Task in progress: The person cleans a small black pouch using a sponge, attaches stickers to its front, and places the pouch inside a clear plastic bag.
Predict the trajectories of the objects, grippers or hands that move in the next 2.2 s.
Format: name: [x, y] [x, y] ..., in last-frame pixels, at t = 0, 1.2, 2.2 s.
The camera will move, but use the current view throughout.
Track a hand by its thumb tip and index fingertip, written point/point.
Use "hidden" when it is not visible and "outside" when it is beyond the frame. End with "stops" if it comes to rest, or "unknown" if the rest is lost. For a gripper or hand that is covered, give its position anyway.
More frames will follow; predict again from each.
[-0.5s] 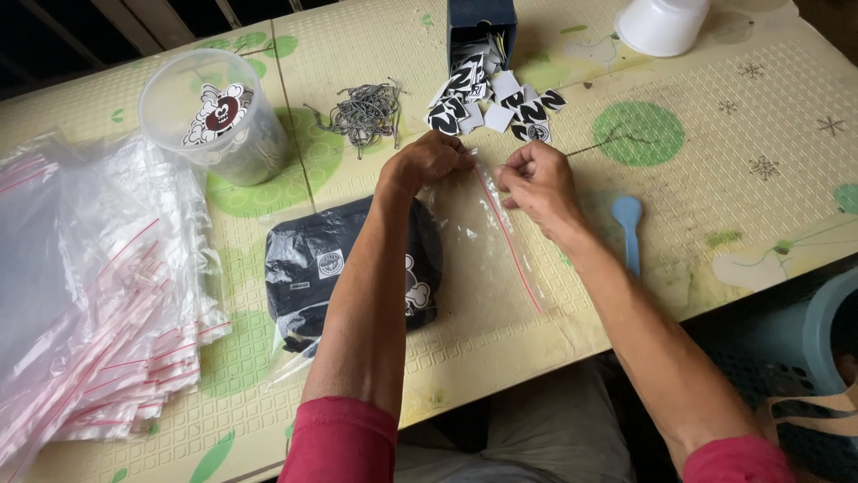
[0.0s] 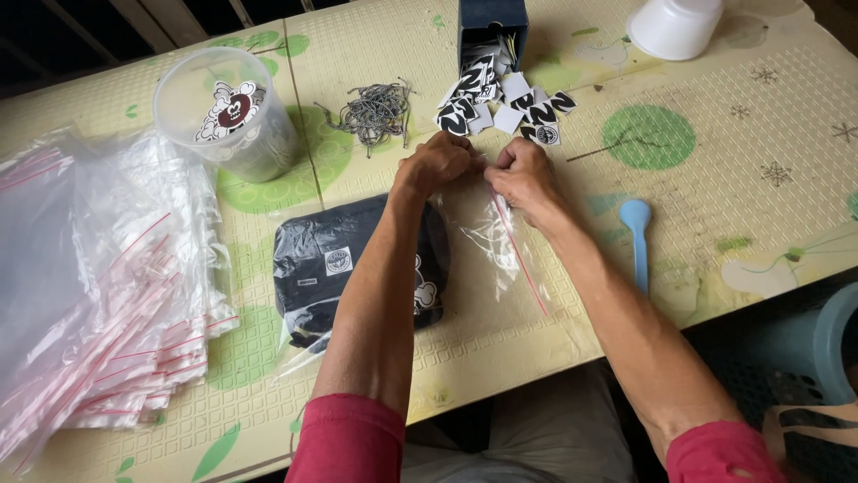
right hand: [492, 171]/[498, 170] [516, 260]/[534, 252] [545, 316]/[554, 315]

